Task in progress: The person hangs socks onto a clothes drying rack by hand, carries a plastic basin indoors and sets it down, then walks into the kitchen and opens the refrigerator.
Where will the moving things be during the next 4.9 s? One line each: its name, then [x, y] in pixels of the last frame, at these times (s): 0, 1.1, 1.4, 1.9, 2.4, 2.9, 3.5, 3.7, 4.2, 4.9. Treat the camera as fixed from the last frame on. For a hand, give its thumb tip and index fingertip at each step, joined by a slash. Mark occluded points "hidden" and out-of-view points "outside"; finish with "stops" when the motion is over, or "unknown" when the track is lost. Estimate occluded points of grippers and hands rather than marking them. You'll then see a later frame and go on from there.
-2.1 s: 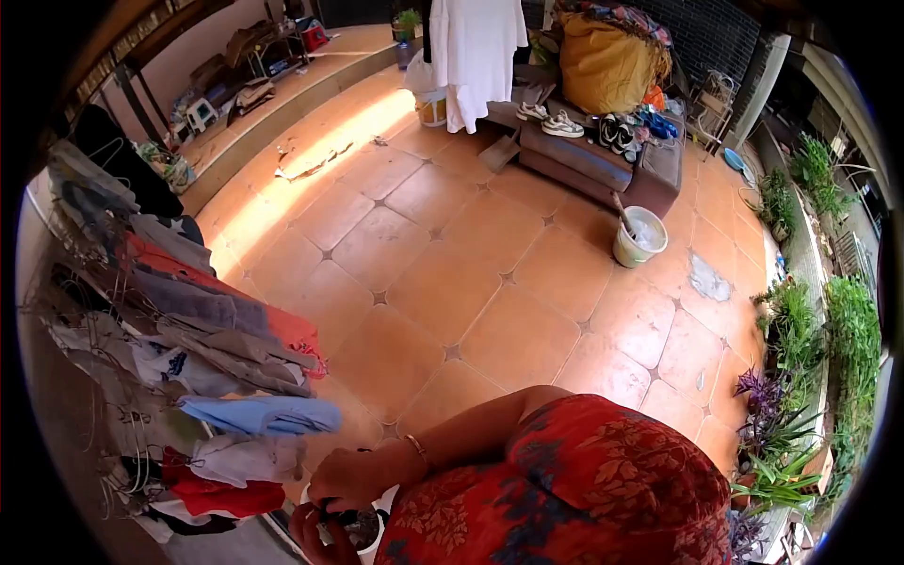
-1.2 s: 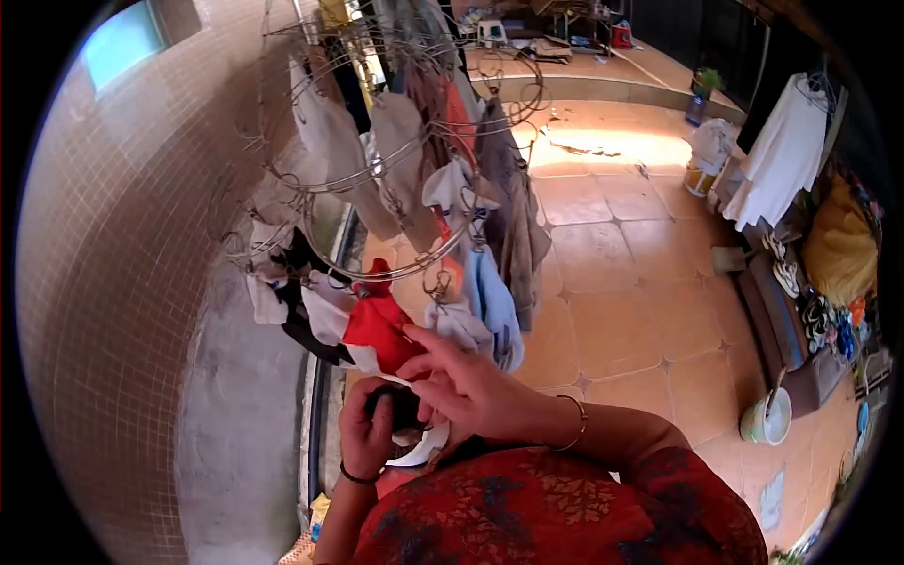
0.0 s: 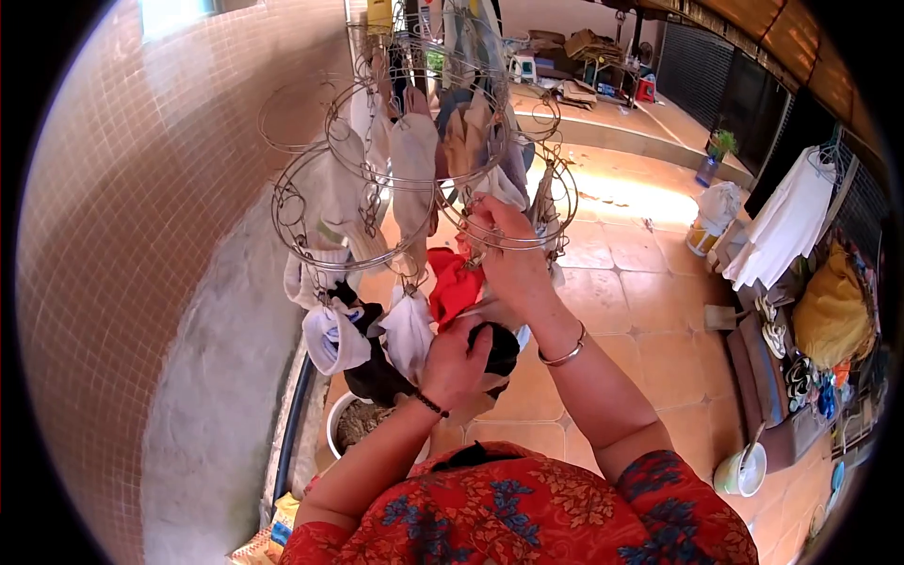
black socks: [494, 353] [387, 292] [373, 235] [459, 256] [469, 261] [476, 251] stops
round metal clip drying rack: [424, 162] [402, 160] [404, 160] [432, 160] [431, 162] [422, 168] [426, 191] stops
left hand: [491, 335]/[484, 325] [372, 276]/[362, 270] [355, 225]/[342, 227] [450, 234]/[449, 225] [457, 240]/[460, 238] [459, 225]/[462, 214] [446, 349]/[437, 321] [453, 433]/[447, 424] outside outside
right hand: [473, 229]/[476, 202] [465, 198]/[460, 201] [453, 207]/[456, 207] [481, 209]/[480, 200] [483, 205]/[487, 211] [474, 209]/[473, 201] [525, 295]/[494, 282] [513, 353]/[493, 335] [478, 488]/[478, 486] [487, 519]/[489, 515]

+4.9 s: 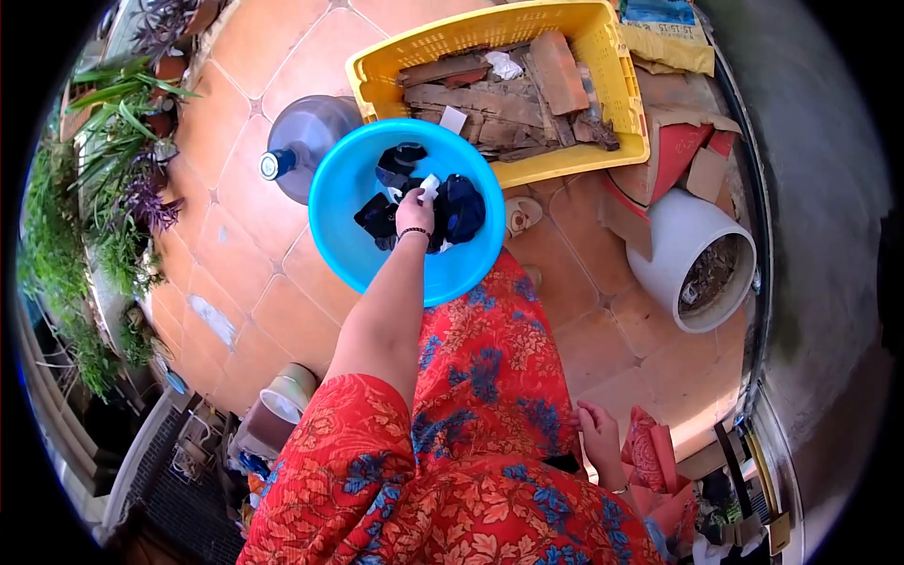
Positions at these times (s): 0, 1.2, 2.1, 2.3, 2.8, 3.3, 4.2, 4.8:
black socks with white cuffs: [422, 192] [403, 255] [772, 559] [749, 564] outside outside outside outside
left hand: [429, 199]/[423, 193] [396, 253]/[391, 249] [797, 463]/[779, 468] [821, 499]/[792, 522] outside/[759, 561] outside outside outside
right hand: [583, 411]/[579, 403] [586, 394]/[583, 388] [782, 554]/[791, 536] [750, 528]/[758, 522] outside outside outside outside

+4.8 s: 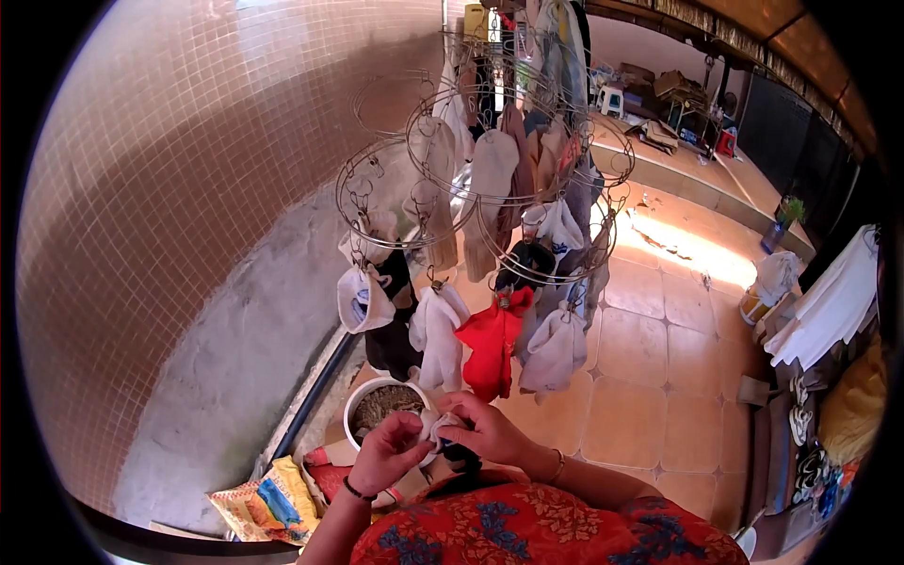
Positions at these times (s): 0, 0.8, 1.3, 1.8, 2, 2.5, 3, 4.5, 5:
round metal clip drying rack: [487, 177] [487, 177] [487, 177] [487, 177] [487, 177] [487, 177] [487, 177] [441, 169] [450, 176]
black socks with white cuffs: [444, 435] [416, 445] [406, 447] [398, 451] [386, 460] [376, 435] [325, 287] [322, 347] [332, 342]
left hand: [428, 442]/[428, 432] [400, 448]/[408, 434] [378, 438]/[381, 408] [385, 451]/[384, 430] [376, 453]/[376, 429] [365, 431]/[367, 418] [338, 275]/[346, 262] [325, 299]/[333, 283] [332, 290]/[341, 276]
right hand: [443, 430]/[440, 410] [407, 438]/[399, 422] [414, 444]/[401, 428] [389, 435]/[387, 416] [389, 453]/[384, 437] [384, 428]/[382, 417] [267, 359]/[245, 309] [339, 242]/[355, 236] [343, 255]/[345, 253]

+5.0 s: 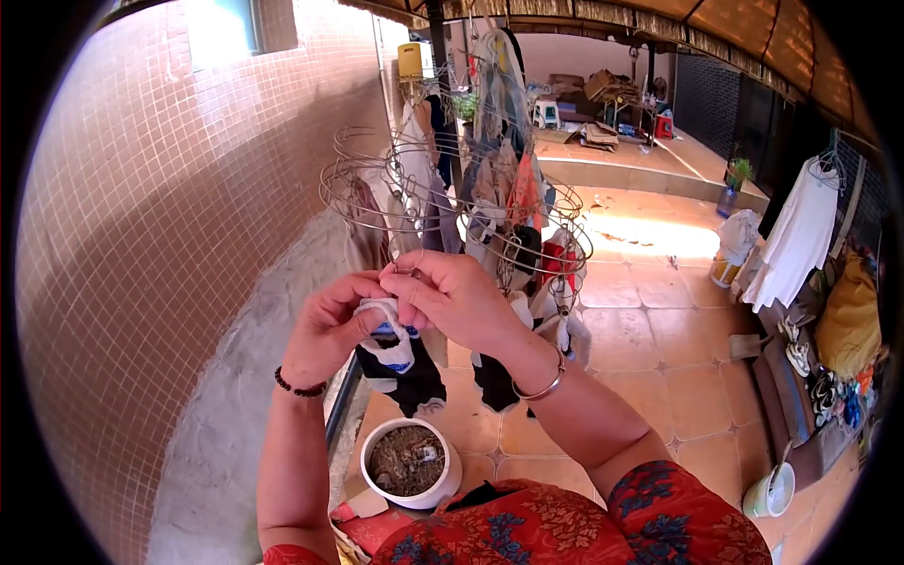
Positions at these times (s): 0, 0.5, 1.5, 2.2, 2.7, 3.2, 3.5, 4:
round metal clip drying rack: [455, 205] [472, 199] [452, 202] [461, 206] [455, 208] [447, 208] stops
black socks with white cuffs: [397, 357] [423, 364] [415, 340] [424, 355] [429, 356] [419, 335] [420, 326] [420, 326]
left hand: [381, 315]/[387, 301] [374, 311]/[389, 296] [400, 318]/[404, 304] [399, 316]/[401, 308] [407, 314]/[406, 302] [400, 311]/[402, 291] [367, 328]/[373, 315] [396, 449]/[399, 451]
right hand: [393, 280]/[387, 281] [410, 271]/[397, 269] [408, 273]/[424, 271] [422, 273]/[440, 280] [422, 272]/[438, 283] [421, 318]/[434, 263] [438, 349]/[455, 286] [442, 466]/[435, 455]

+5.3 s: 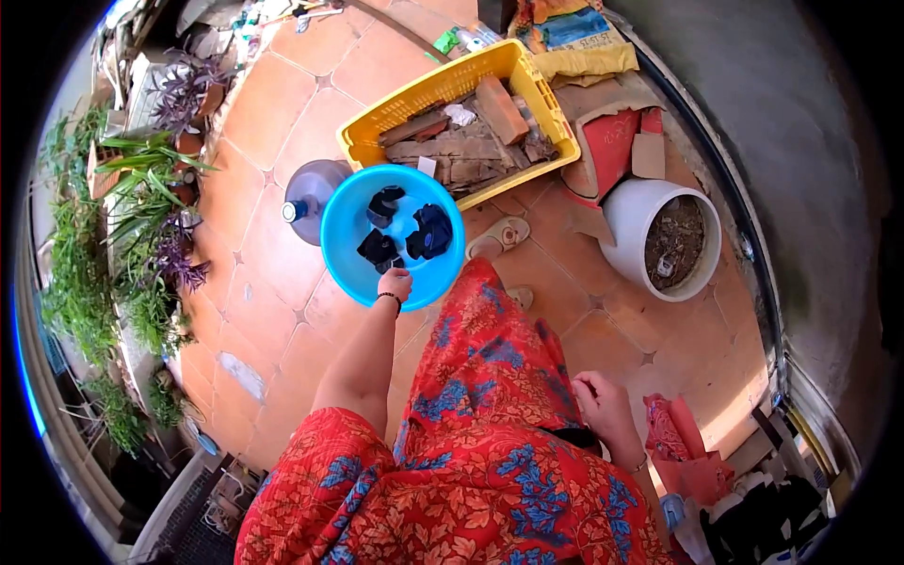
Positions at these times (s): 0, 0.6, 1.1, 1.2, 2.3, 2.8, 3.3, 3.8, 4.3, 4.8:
dark navy socks: [428, 237] [419, 240] [416, 252] [418, 254] [611, 428] [668, 467] [780, 412] [787, 431] [813, 442] [810, 474]
left hand: [411, 276]/[409, 274] [400, 259]/[398, 261] [405, 252]/[400, 255] [407, 252]/[398, 253] [624, 436]/[630, 423] [689, 452]/[702, 436] [796, 391]/[819, 375] [782, 463]/[814, 432] unknown
right hand: [576, 388]/[578, 386] [568, 349]/[569, 350] [567, 338]/[567, 340] [568, 338]/[568, 340] [629, 436]/[643, 419] [685, 485]/[691, 480] [794, 428]/[793, 420] [766, 478]/[790, 454] [750, 514]/[759, 501] unknown

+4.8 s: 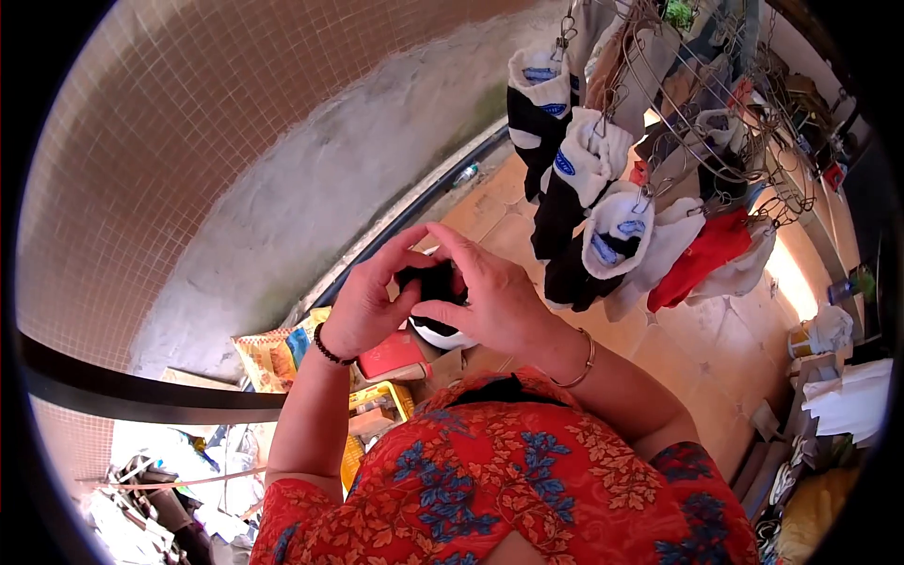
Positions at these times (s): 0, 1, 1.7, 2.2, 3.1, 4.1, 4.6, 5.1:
round metal clip drying rack: [699, 106] [699, 106] [696, 51] [707, 62] [684, 28] [706, 50] [700, 37] [704, 52]
dark navy socks: [434, 290] [391, 166] [573, 249] [559, 335] [465, 110] [513, 121] [517, 112] [535, 89]
left hand: [410, 287]/[430, 238] [408, 110]/[415, 107] [563, 237]/[576, 190] [580, 330]/[599, 314] [473, 6]/outside [527, 41]/[537, 38] [518, 29]/[536, 21] [471, 46]/[489, 37]
right hand: [428, 310]/[436, 227] [479, 265]/[482, 218] [324, 161]/[348, 115] [500, 26]/[578, 11] outside outside/[549, 17] [550, 4]/[539, 29] [504, 124]/[599, 83]

